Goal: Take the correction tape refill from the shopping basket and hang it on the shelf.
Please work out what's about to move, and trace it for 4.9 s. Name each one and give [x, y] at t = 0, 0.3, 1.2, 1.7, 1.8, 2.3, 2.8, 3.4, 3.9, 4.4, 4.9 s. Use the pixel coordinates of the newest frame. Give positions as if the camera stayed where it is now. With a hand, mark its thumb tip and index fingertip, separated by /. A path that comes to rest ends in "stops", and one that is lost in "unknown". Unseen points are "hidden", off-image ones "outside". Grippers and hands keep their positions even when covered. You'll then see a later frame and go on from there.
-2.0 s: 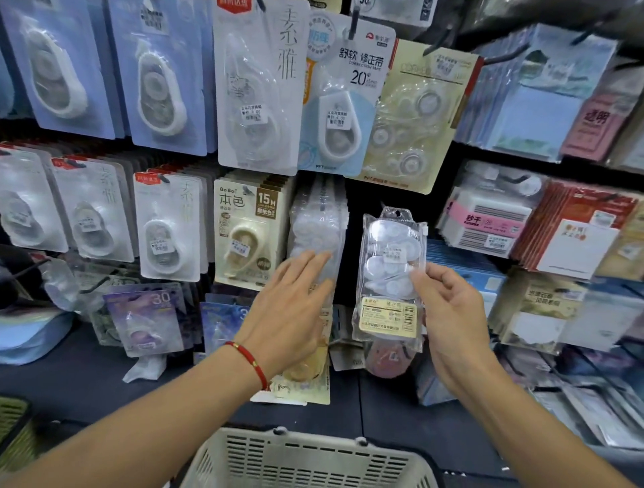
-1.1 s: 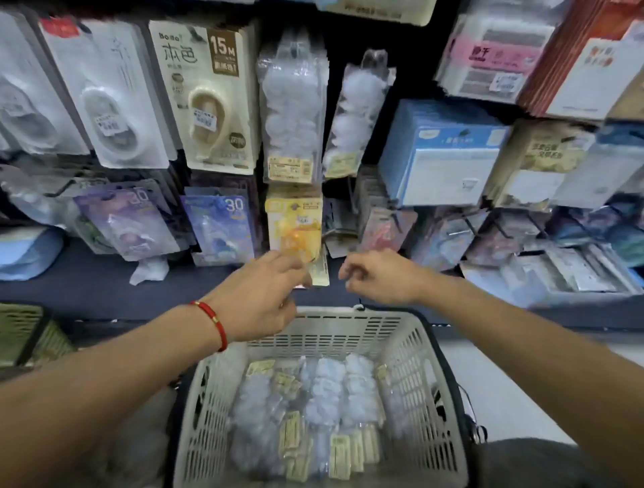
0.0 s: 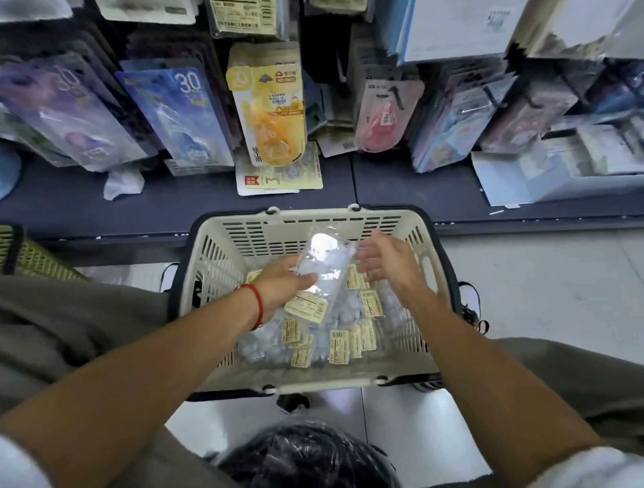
bunch of clear correction tape refill packs: [318, 277] [285, 284] [309, 260] [260, 290] [258, 289] [289, 269] [314, 162] outside outside outside outside
clear correction tape refill pack with yellow label: hidden hidden hidden hidden hidden [347, 262] [351, 147] outside outside outside hidden
left hand: [317, 279]/[318, 268] [285, 284]/[281, 271] [315, 248]/[315, 264] [262, 284]/[260, 290] [260, 284]/[260, 287] [291, 268]/[287, 265] [332, 159]/[319, 135] outside outside outside outside
right hand: [370, 238]/[360, 251] [367, 316]/[374, 275] [341, 275]/[331, 262] [317, 340]/[316, 285] [320, 332]/[317, 285] [365, 214]/[357, 237] [347, 118]/[366, 104] outside outside outside outside

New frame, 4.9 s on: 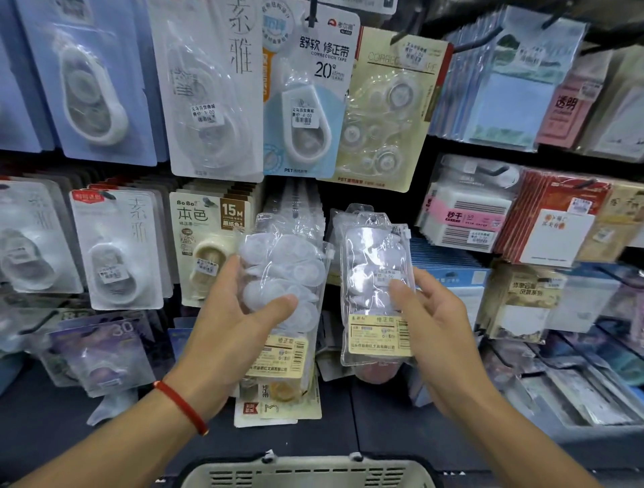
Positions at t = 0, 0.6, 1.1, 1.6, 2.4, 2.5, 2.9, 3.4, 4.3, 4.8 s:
bunch of clear correction tape refill packs: [282, 297] [285, 308] [282, 299] [277, 289] [371, 289] [372, 286] [366, 279] [349, 248] [343, 230] [343, 230]
clear correction tape refill pack with yellow label: [376, 292] [363, 231] hidden hidden hidden hidden hidden hidden hidden hidden
clear correction tape refill pack with yellow label: hidden [326, 317] [374, 290] [360, 272] hidden hidden hidden hidden hidden hidden
left hand: [293, 302]/[279, 260] [324, 319]/[303, 270] [290, 295]/[281, 254] [291, 289]/[284, 252] [342, 336]/[334, 281] [343, 334]/[337, 282] [328, 340]/[333, 290] [274, 321]/[305, 271] outside outside
right hand: [394, 279]/[382, 267] [335, 327]/[341, 321] [394, 286]/[383, 286] [385, 301]/[391, 276] [393, 278]/[378, 281] [392, 276]/[379, 275] [379, 293]/[383, 277] [351, 302]/[351, 249] outside outside

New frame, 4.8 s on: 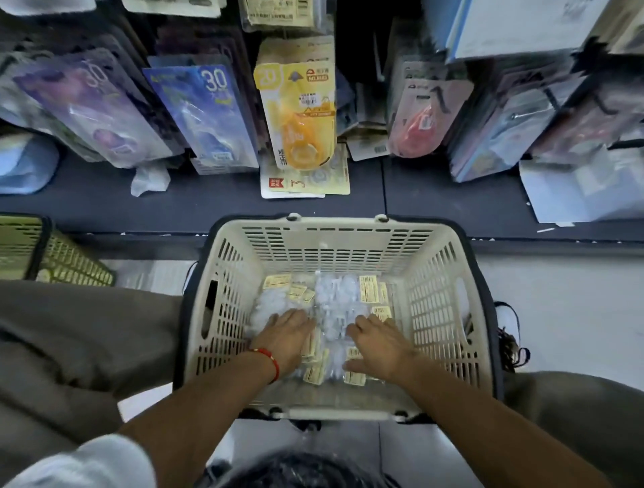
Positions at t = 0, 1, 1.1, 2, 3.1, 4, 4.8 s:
bunch of clear correction tape refill packs: hidden [276, 332] [280, 331] [277, 306] [312, 115] outside outside
clear correction tape refill pack with yellow label: hidden hidden hidden hidden [418, 107] outside outside
left hand: [297, 353]/[315, 315] [264, 336]/[273, 312] [265, 333]/[273, 313] [295, 320]/[280, 307] [328, 86]/[330, 97] outside outside
right hand: [345, 363]/[350, 328] [295, 353]/[314, 316] [307, 347]/[315, 310] [355, 367]/[360, 343] [426, 154]/[411, 102] outside outside

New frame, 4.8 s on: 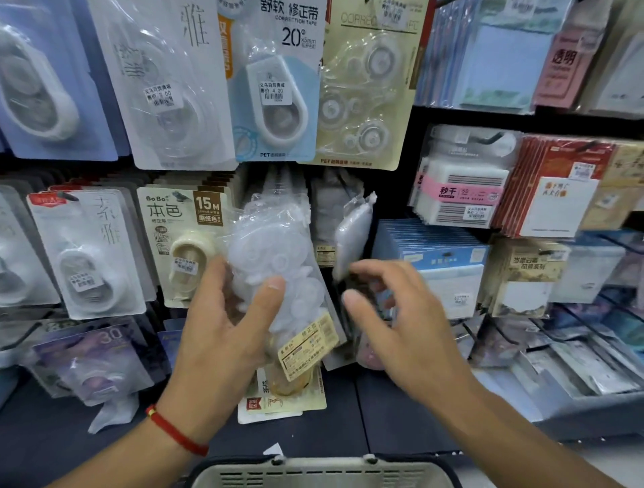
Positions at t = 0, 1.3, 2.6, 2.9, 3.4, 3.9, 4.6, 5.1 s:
bunch of clear correction tape refill packs: [280, 287] [263, 288] [285, 319] [264, 308] [276, 311] [270, 304] [286, 292] [356, 277]
clear correction tape refill pack with yellow label: hidden [376, 278] [373, 275] [369, 270] [342, 244] hidden hidden hidden
clear correction tape refill pack with yellow label: hidden hidden hidden hidden hidden [354, 289] [344, 238] hidden
left hand: [282, 283]/[272, 263] [267, 283]/[252, 252] [280, 319]/[280, 275] [263, 307]/[257, 265] [271, 310]/[267, 271] [280, 296]/[271, 277] [276, 294]/[277, 266] [326, 334]/[317, 265]
right hand: [346, 291]/[349, 267] [396, 266]/[387, 265] [376, 179]/[370, 210] [373, 185]/[377, 219] [372, 212]/[371, 220] [367, 255]/[364, 288] [356, 283]/[354, 283] [373, 272]/[367, 282]

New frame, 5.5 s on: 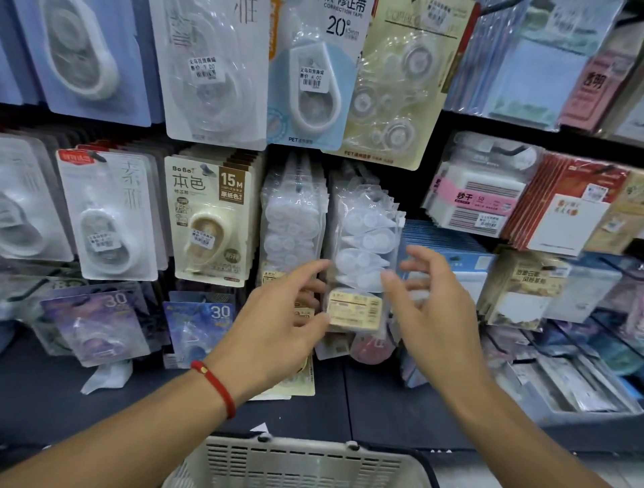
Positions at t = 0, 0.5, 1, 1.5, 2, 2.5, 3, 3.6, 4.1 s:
bunch of clear correction tape refill packs: [362, 262] [350, 198] [344, 218] stops
bunch of clear correction tape refill packs: hidden hidden hidden hidden outside outside outside outside [305, 352]
clear correction tape refill pack with yellow label: hidden hidden hidden hidden hidden hidden hidden outside [362, 332]
left hand: [321, 312]/[327, 256] [277, 304]/[306, 236] [256, 364]/[288, 335] outside outside outside outside outside [310, 312]/[296, 301]
right hand: [388, 269]/[399, 253] [350, 260]/[339, 204] [350, 316]/[342, 304] outside outside outside outside outside [355, 343]/[366, 331]

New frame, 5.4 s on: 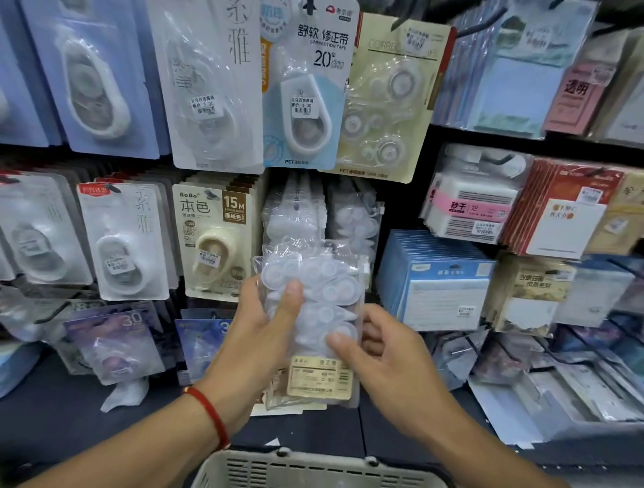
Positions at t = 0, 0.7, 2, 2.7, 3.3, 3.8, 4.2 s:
bunch of clear correction tape refill packs: [287, 317] [270, 308] [325, 310] [370, 281] [356, 239] [350, 226] [348, 242]
clear correction tape refill pack with yellow label: [326, 322] [369, 274] hidden hidden hidden hidden hidden
left hand: [297, 284]/[289, 269] [259, 270]/[258, 257] [316, 323]/[302, 268] [330, 335]/[335, 274] [287, 322]/[308, 266] [272, 359]/[302, 317] outside
right hand: [330, 332]/[332, 322] [396, 280]/[403, 262] [344, 328]/[340, 322] [392, 291]/[384, 295] [354, 307]/[355, 262] [346, 305]/[340, 278] outside

